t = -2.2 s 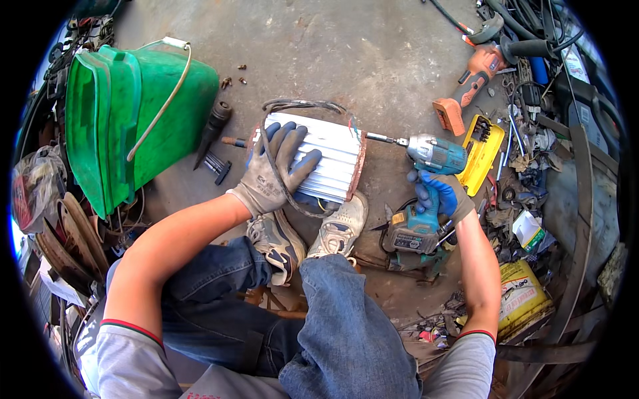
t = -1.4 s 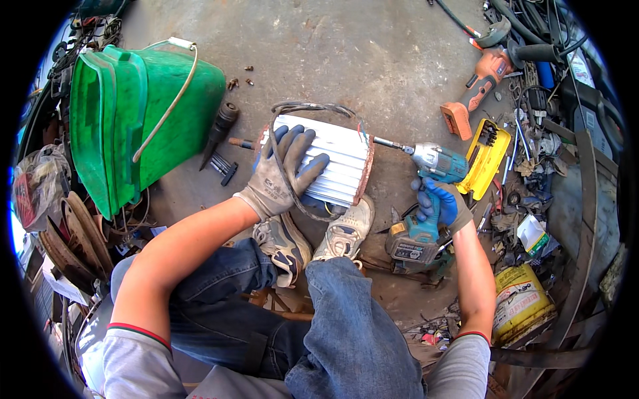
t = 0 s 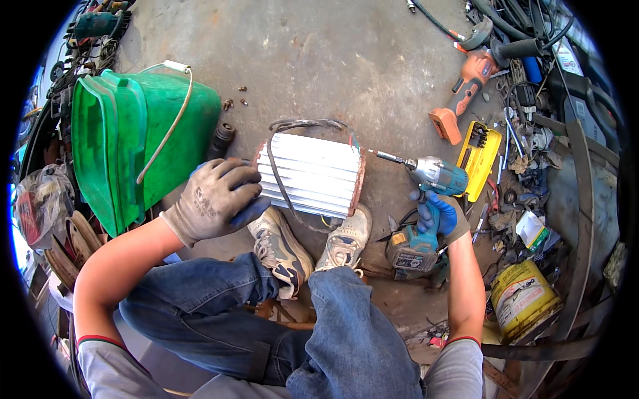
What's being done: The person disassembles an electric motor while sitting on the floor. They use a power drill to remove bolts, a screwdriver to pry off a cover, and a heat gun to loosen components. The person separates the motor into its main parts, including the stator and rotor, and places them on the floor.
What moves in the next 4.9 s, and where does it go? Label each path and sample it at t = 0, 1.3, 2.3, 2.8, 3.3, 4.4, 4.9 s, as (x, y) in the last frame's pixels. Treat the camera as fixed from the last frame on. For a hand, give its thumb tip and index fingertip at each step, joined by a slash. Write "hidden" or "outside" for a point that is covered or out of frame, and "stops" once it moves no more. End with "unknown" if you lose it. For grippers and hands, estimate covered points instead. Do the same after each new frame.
finned silver electric motor: (312, 176) (310, 175) (311, 174) (298, 171) stops
teal cordless impact driver: (427, 209) (426, 200) (427, 202) (425, 198) (438, 217) (444, 302) (450, 302)
left hand: (256, 207)/(257, 188) (335, 213)/(336, 157) (333, 214)/(337, 157) (371, 156)/(366, 144) (380, 163)/(381, 157) (372, 149)/(374, 137) (382, 142)/(381, 139)
right hand: (430, 190)/(415, 195) (423, 188)/(416, 177) (421, 192)/(415, 178) (415, 189)/(410, 172) (425, 200)/(421, 182) (457, 292)/(454, 284) (462, 288)/(453, 282)

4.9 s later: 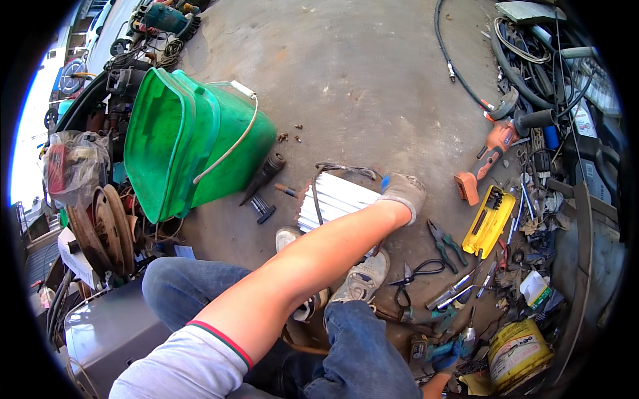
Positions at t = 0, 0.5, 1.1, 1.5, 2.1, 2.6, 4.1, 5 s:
finned silver electric motor: (337, 204) (337, 204) (337, 204) (337, 204) (337, 204) (337, 204) (363, 235) (351, 239)
left hand: (411, 197)/(410, 194) (420, 204)/(422, 201) (429, 208)/(432, 203) (429, 209)/(432, 201) (376, 152)/(375, 150) (275, 208)/(289, 204) (353, 230)/(384, 220) (333, 188)/(357, 184)
right hand: (460, 342)/(453, 335) (451, 329)/(447, 328) (453, 319)/(453, 321) (455, 318)/(457, 320) (457, 321)/(460, 323) (468, 235)/(461, 232) (412, 209)/(421, 197) (398, 210)/(401, 204)

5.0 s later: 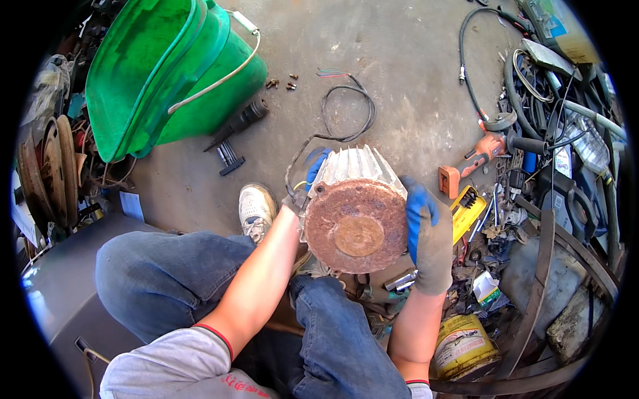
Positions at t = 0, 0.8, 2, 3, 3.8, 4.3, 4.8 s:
finned silver electric motor: (356, 211) (363, 181) (367, 207) (364, 207) (358, 185) (338, 198) (315, 209)
left hand: (329, 151)/(352, 153) (345, 122)/(347, 125) (309, 145)/(332, 145) (308, 143)/(330, 144) (305, 128)/(324, 129) (287, 147)/(306, 146) (298, 170)/(308, 157)
right hand: (414, 191)/(406, 185) (433, 176)/(416, 195) (424, 208)/(414, 177) (404, 212)/(410, 185) (391, 189)/(400, 166) (390, 208)/(379, 183) (371, 193)/(345, 178)

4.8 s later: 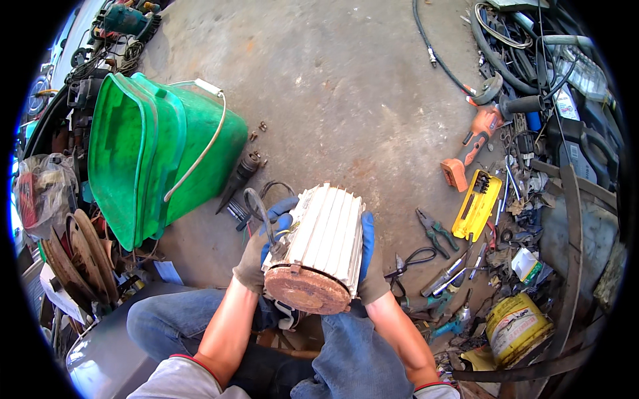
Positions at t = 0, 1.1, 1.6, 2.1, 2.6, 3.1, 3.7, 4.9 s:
finned silver electric motor: (316, 247) (335, 225) (341, 229) (342, 230) (338, 208) (344, 193) (338, 196) (343, 193)
small round metal shaft cover: hidden (350, 187) (355, 188) (358, 188) (348, 160) (352, 149) (345, 145) (348, 143)
left hand: (287, 218)/(297, 200) (307, 214)/(313, 205) (326, 213)/(313, 184) (335, 219)/(316, 183) (324, 194)/(316, 169) (346, 191)/(321, 165) (326, 179)/(314, 167) (345, 177)/(319, 160)
right hand: (369, 214)/(343, 205) (360, 225)/(370, 215) (367, 231)/(374, 225) (369, 228)/(373, 219) (373, 195)/(370, 186) (367, 187)/(385, 174) (358, 190)/(385, 174) (431, 271)/(432, 264)

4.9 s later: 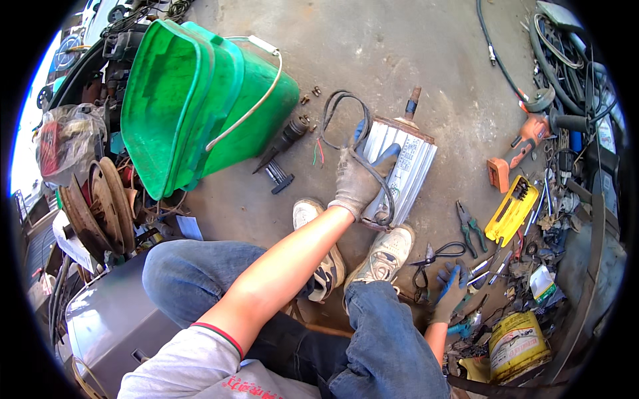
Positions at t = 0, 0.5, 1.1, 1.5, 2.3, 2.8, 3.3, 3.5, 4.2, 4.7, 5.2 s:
finned silver electric motor: (394, 172) (395, 161) (391, 171) (391, 171) (390, 178) (391, 184) (390, 188) (389, 188) (388, 193) (434, 181) (424, 180)
silver air hammer with chisel: (477, 269) (477, 269) (461, 285) (476, 264) (488, 207) (484, 130) (472, 141) (475, 144) (474, 148) (466, 238) hidden
left hand: (399, 156)/(373, 135) (387, 137)/(358, 129) (310, 179)/(297, 153) (183, 180)/(188, 139) (410, 171)/(378, 114) (406, 178)/(381, 120) (405, 178)/(381, 120) (404, 178)/(382, 119) (408, 180)/(384, 122) (424, 170)/(404, 120) (208, 89)/(202, 85)
right hand: (457, 268)/(459, 261) (433, 285)/(438, 282) (433, 275)/(436, 271) (460, 256)/(468, 259) (476, 237)/(484, 218) (483, 147)/(480, 157) (472, 163)/(469, 164) (472, 161)/(467, 161) (472, 162)/(466, 163) (452, 232)/(456, 224) (487, 238)/(492, 233)

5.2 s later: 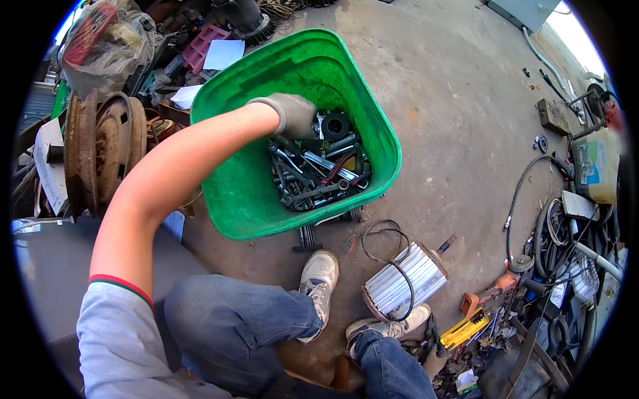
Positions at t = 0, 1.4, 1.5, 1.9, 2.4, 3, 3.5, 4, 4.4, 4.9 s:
finned silver electric motor: (404, 282) (378, 281) (379, 282) (385, 284) (391, 285) (397, 286) (406, 288) (417, 288) stops
black and yellow screwdriver: hidden (464, 289) (462, 290) (461, 291) (459, 290) (454, 287) (453, 288) (451, 283) (445, 278) (456, 278)
small round metal shaft cover: hidden (422, 253) (421, 254) (424, 255) (423, 254) (420, 252) (421, 251) (427, 245) (431, 247) (443, 236)
left hand: (311, 135)/(301, 121) (422, 238)/(416, 238) (423, 240)/(415, 239) (424, 249)/(418, 244) (425, 250)/(423, 248) (422, 247)/(418, 247) (421, 243)/(417, 244) (428, 237)/(422, 236) (435, 242)/(431, 239) (440, 240)/(439, 231)
right hand: (436, 341)/(440, 338) (469, 302)/(470, 289) (467, 305)/(468, 291) (462, 311)/(464, 296) (462, 308)/(466, 289) (457, 305)/(460, 287) (452, 300)/(459, 284) (453, 297)/(455, 282) (441, 296)/(450, 279) (458, 294)/(464, 278)

